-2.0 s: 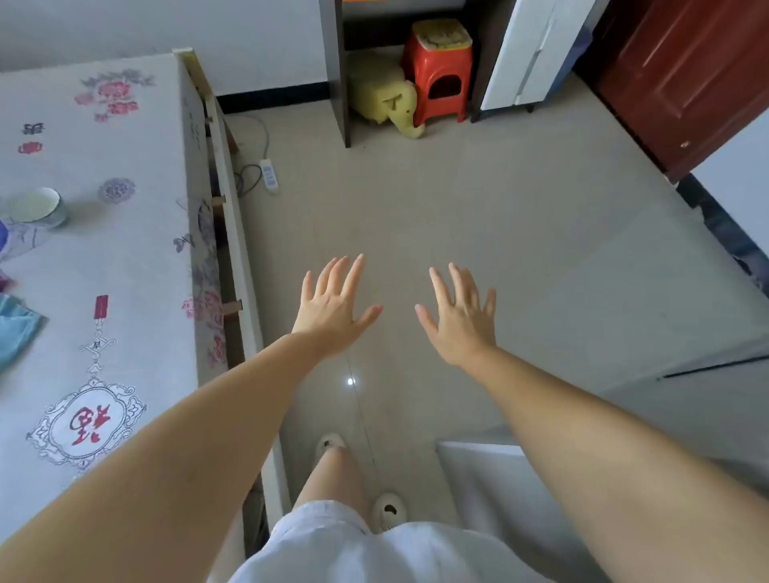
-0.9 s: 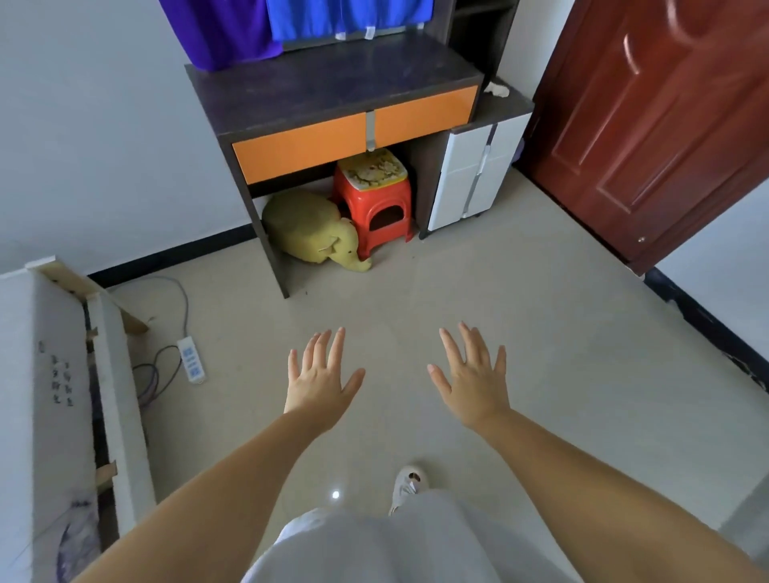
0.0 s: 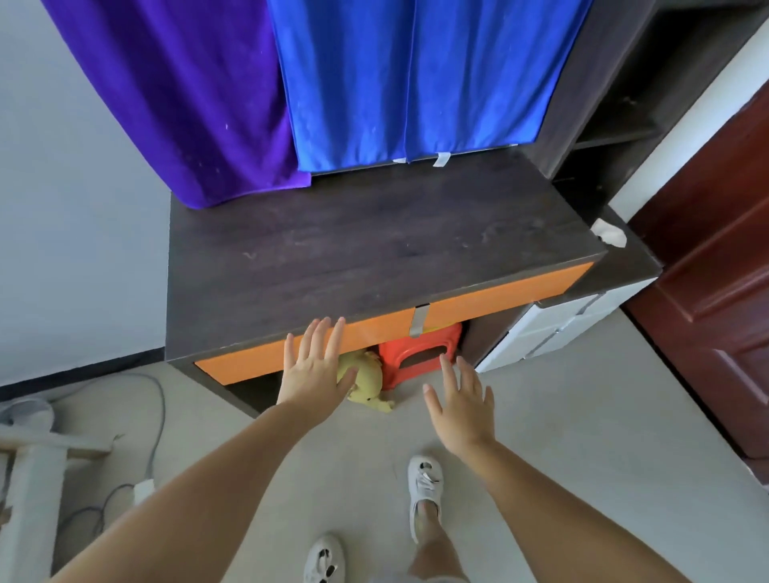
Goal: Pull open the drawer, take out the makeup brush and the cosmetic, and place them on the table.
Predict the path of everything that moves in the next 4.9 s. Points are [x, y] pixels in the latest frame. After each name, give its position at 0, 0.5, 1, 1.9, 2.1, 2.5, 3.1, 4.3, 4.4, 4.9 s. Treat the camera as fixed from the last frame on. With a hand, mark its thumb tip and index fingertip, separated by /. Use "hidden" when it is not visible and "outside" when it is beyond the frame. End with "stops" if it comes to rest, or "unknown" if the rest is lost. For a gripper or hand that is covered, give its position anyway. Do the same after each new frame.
drawer with orange front: [408, 322] [418, 331] [421, 339] [441, 386] [432, 391] stops
bunch of large makeup brushes and pink pencils: hidden hidden [294, 431] [294, 431] [294, 431] [284, 421] [283, 425] [309, 231] [316, 226] [314, 232]
bunch of thin black makeup brushes: hidden hidden hidden [386, 398] [386, 398] [380, 384] [384, 396] [356, 237] [351, 233] [340, 239]
left hand: [355, 357]/[338, 311] [339, 347]/[334, 306] [339, 392]/[338, 350] [371, 486]/[365, 473] [364, 430]/[345, 422] [327, 423]/[254, 412] [288, 439]/[270, 439] [315, 247]/[311, 253] [321, 239]/[314, 245] [319, 246]/[290, 234]
right hand: [425, 383]/[443, 355] [416, 343]/[414, 342] [429, 363]/[420, 366] [470, 452]/[460, 436] [438, 420]/[432, 404] [374, 421]/[382, 369] [399, 405]/[390, 385] [349, 242]/[359, 244] [343, 237]/[353, 243] [349, 235]/[356, 241]

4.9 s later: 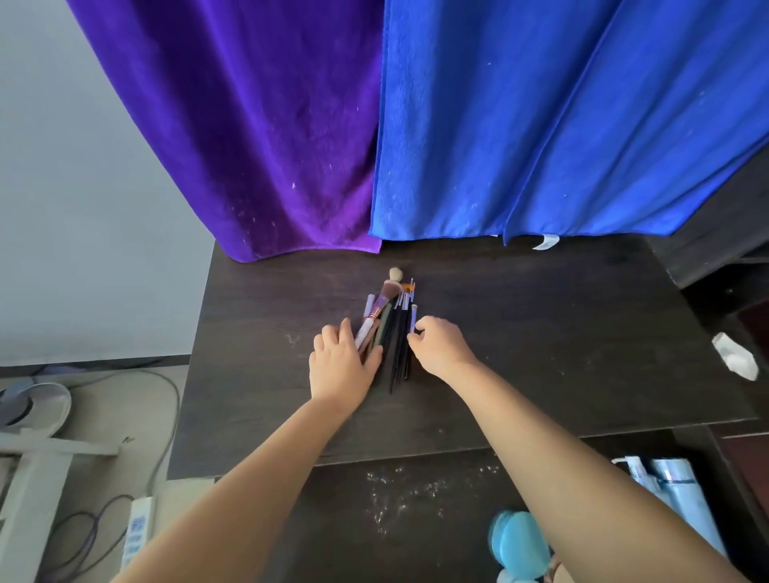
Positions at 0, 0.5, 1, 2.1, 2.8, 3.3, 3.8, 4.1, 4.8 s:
teal cosmetic container: [520, 543] [520, 543] [525, 534] [490, 335] [485, 332] stops
small glass bottle with black cap: [548, 529] [548, 529] [543, 526] [518, 340] stops
small white jar: [511, 578] [511, 578] [511, 578] [511, 578] outside [487, 406] [469, 378] [491, 387] [491, 387]
round jar with rose-gold lid: [559, 572] [559, 572] [559, 572] [559, 572] outside [558, 409] [520, 376] [532, 387] [532, 387]
light blue pump bottle: [643, 481] [643, 481] [643, 481] [643, 481] [643, 481] [643, 481] [643, 481] [643, 481] [639, 520]
light blue capped bottle: [690, 505] [690, 505] [690, 505] [690, 505] [690, 505] [690, 505] [690, 505] [690, 505] [689, 521]
left hand: [377, 343]/[344, 317] [447, 442]/[434, 394] [538, 569]/[514, 498] [511, 368]/[498, 319] outside/[510, 560] [497, 400]/[473, 387] [475, 368]/[458, 360] [519, 380]/[502, 348] [672, 521]/[624, 508]
right hand: [414, 332]/[424, 346] [539, 420]/[521, 422] [551, 531]/[545, 512] [549, 355]/[538, 338] [567, 582]/[566, 560] [566, 392]/[562, 383] [531, 359]/[523, 352] [606, 378]/[588, 367] [679, 516]/[680, 497]

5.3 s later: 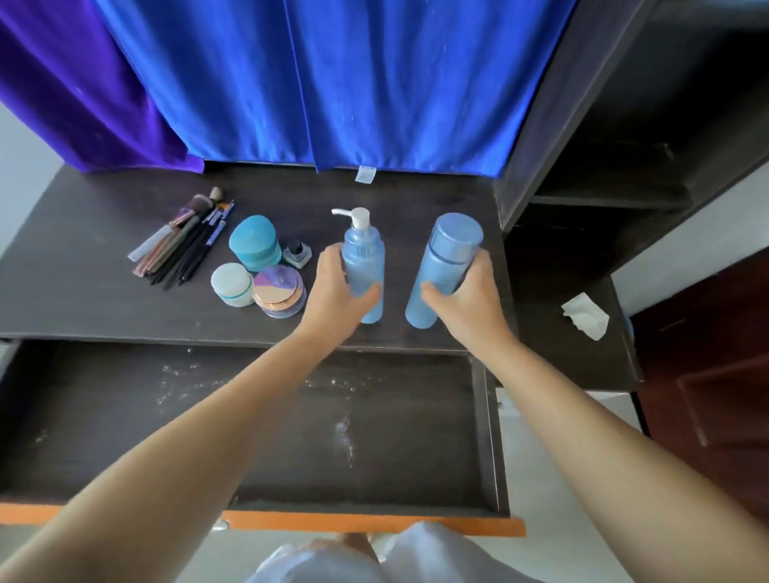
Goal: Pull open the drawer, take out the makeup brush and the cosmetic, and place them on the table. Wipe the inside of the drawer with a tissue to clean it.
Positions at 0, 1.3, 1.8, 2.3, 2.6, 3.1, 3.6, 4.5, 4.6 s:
light blue pump bottle: [363, 268] [372, 249] stops
light blue capped bottle: [442, 270] [409, 264] stops
white tissue: [585, 315] [589, 314] [571, 319] [465, 384] [388, 428] [348, 407] [423, 365] [457, 403] [457, 395]
left hand: [378, 287]/[357, 256] [575, 332]/[564, 304] [546, 352]/[533, 331] [464, 446]/[454, 438] [298, 488]/[293, 500] [290, 472]/[293, 484] [288, 473]/[290, 484] [283, 482]/[284, 487] [281, 486]/[284, 486]
right hand: [424, 284]/[453, 254] [602, 315]/[601, 306] [581, 316]/[577, 309] [481, 390]/[473, 390] [395, 443]/[382, 453] [347, 449]/[325, 426] [391, 388]/[403, 359] [421, 412]/[456, 395] [422, 398]/[458, 385]

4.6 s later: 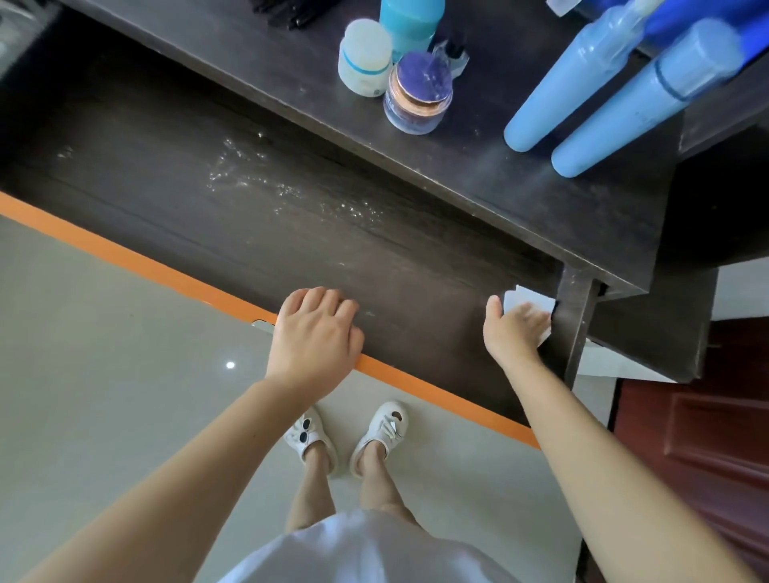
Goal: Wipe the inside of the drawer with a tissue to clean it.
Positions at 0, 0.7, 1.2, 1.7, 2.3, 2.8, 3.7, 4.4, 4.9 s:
white tissue: [529, 313] [507, 271] [436, 345] [374, 277] [348, 238] [253, 188] [524, 263] [420, 225] [211, 176]
left hand: [343, 316]/[336, 320] [275, 266]/[261, 279] [269, 259]/[264, 280] [240, 240]/[234, 241] [190, 217]/[194, 219] [191, 217]/[197, 215] [192, 216]/[191, 230] [192, 227]/[189, 226] [61, 176]/[74, 164]
right hand: [498, 299]/[535, 303] [478, 283]/[509, 263] [458, 368]/[421, 349] [376, 312]/[358, 280] [343, 275]/[338, 239] [236, 224]/[246, 182] [493, 261]/[519, 255] [390, 239]/[413, 229] [198, 211]/[197, 178]

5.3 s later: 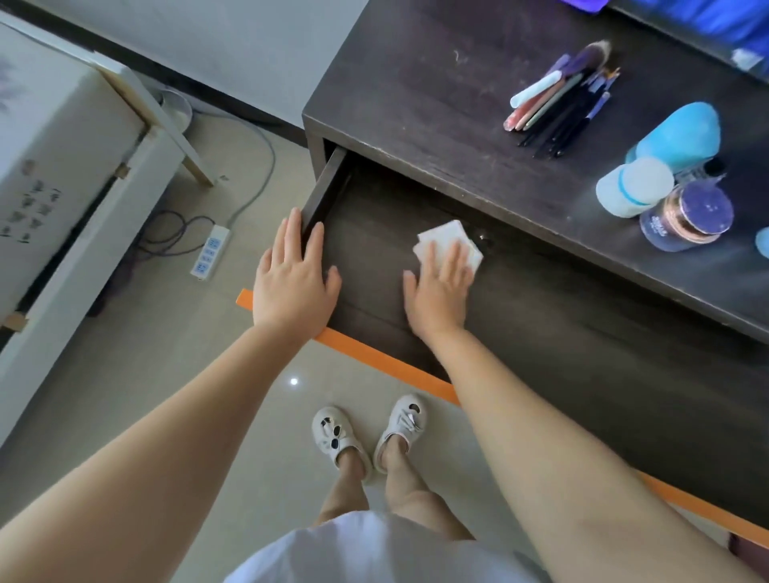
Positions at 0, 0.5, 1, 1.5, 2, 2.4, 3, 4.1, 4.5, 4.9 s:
white tissue: [448, 250] [559, 282] [374, 175] [354, 223] [348, 226] [363, 199] [396, 323] [508, 262] [587, 336] outside
left hand: [335, 260]/[314, 217] [324, 257]/[311, 212] [293, 242]/[286, 201] [296, 244]/[288, 205] [302, 243]/[292, 206] [302, 244]/[294, 208] [320, 253]/[312, 223] [396, 293]/[380, 265] [412, 303]/[411, 270] [685, 368]/[705, 311]
right hand: [412, 270]/[436, 241] [515, 271]/[557, 267] [373, 189]/[378, 171] [352, 246]/[332, 214] [356, 233]/[323, 216] [352, 217]/[347, 189] [422, 344]/[374, 327] [512, 263]/[516, 258] [595, 332]/[587, 337] outside

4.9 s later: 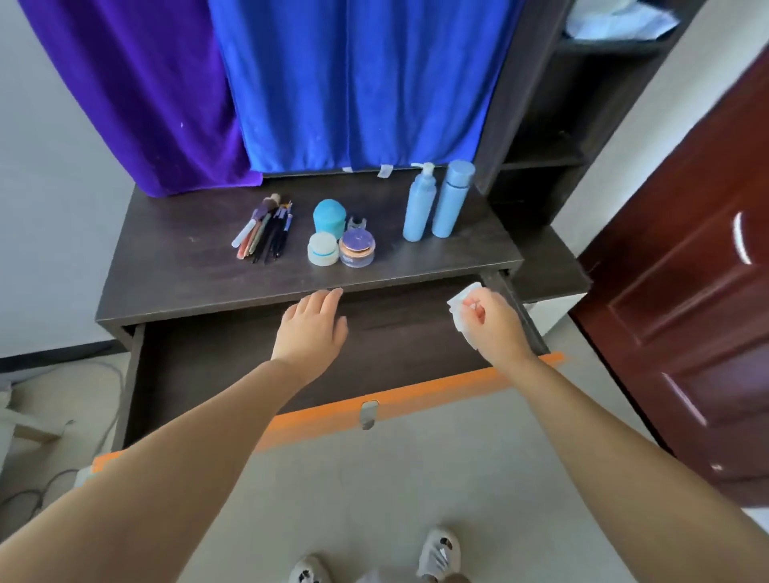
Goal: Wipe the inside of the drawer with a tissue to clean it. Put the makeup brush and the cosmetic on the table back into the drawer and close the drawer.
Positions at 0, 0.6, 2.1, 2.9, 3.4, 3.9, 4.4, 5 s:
bunch of large makeup brushes and pink pencils: [255, 228] [255, 228] [255, 228] [255, 228] [255, 228] [255, 228] [252, 232] [239, 223]
white tissue: [465, 309] [696, 301] [555, 249] [552, 253] [552, 253] hidden hidden hidden
left hand: [342, 314]/[338, 286] [617, 297]/[611, 270] [541, 265]/[522, 256] [466, 265]/[431, 253] [350, 271]/[318, 252] [239, 241]/[232, 228] [244, 222]/[241, 234] [228, 224]/[233, 228]
right hand: [464, 304]/[464, 314] [690, 301]/[691, 311] [555, 232]/[550, 232] [490, 219]/[481, 214] [382, 225]/[378, 224] [279, 208]/[275, 214] [258, 218]/[271, 219] [257, 217]/[272, 222]

